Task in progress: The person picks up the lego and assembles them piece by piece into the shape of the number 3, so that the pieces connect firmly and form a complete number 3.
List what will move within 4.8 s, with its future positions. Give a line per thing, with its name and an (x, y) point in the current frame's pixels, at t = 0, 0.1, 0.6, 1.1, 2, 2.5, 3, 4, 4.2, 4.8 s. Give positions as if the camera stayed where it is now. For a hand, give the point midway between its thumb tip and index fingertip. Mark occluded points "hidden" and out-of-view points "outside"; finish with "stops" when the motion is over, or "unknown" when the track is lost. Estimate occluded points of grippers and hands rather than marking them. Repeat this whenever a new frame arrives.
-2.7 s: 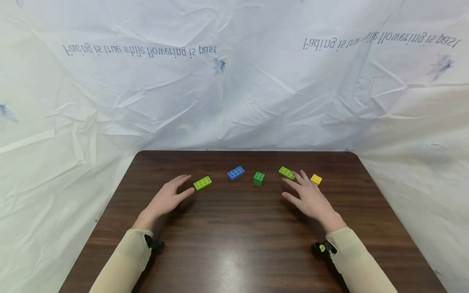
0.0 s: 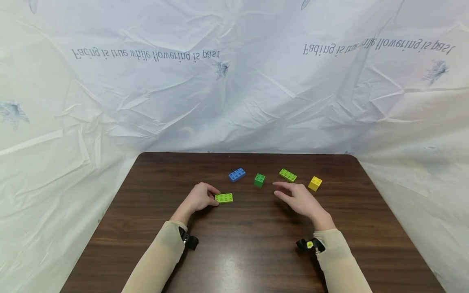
lime green flat lego plate: (224, 198) (226, 200) (235, 203) (241, 206) stops
left hand: (220, 201) (222, 202) (231, 205) (237, 207) stops
right hand: (276, 190) (275, 190) (273, 191) (272, 191) (265, 182) stops

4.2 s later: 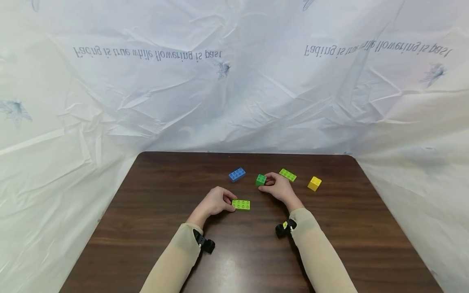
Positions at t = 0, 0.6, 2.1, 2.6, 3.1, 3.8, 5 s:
dark green square lego brick: (261, 181) (261, 181) (261, 184) (260, 189) (257, 193) (255, 196) (248, 200)
right hand: (263, 184) (264, 183) (264, 186) (262, 192) (259, 196) (256, 200) (249, 204)

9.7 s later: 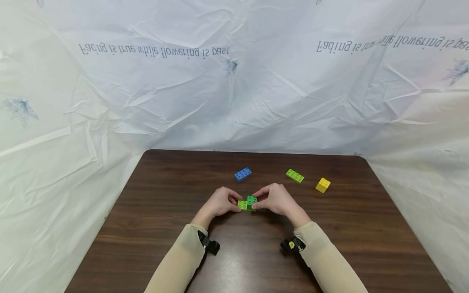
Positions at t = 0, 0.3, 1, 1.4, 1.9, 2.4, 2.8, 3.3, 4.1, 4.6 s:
right hand: (254, 204) (254, 204) (254, 204) (255, 204) (259, 197) (257, 186) (256, 180) (254, 173) (248, 173) (248, 175)

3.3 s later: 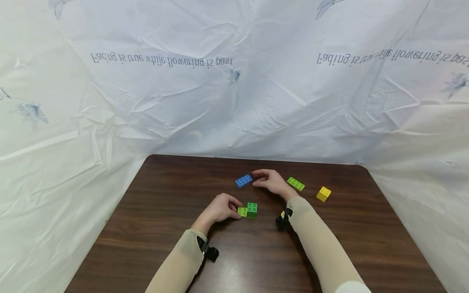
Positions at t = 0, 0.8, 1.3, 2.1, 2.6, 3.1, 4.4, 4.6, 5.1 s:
blue rectangular lego brick: (243, 181) (243, 181) (243, 182) (244, 182) (246, 180) (250, 180) (257, 187) (257, 189) (259, 192)
right hand: (255, 179) (249, 179) (249, 181) (250, 183) (252, 182) (256, 182) (264, 190) (264, 193) (266, 196)

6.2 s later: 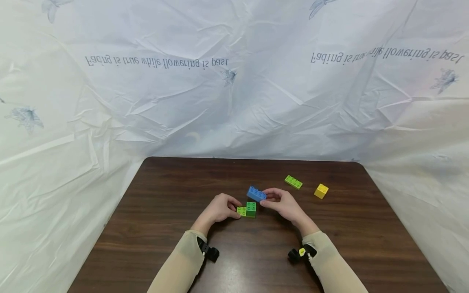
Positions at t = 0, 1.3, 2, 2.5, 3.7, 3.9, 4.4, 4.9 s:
blue rectangular lego brick: (256, 195) (249, 202) stops
right hand: (264, 199) (256, 206) stops

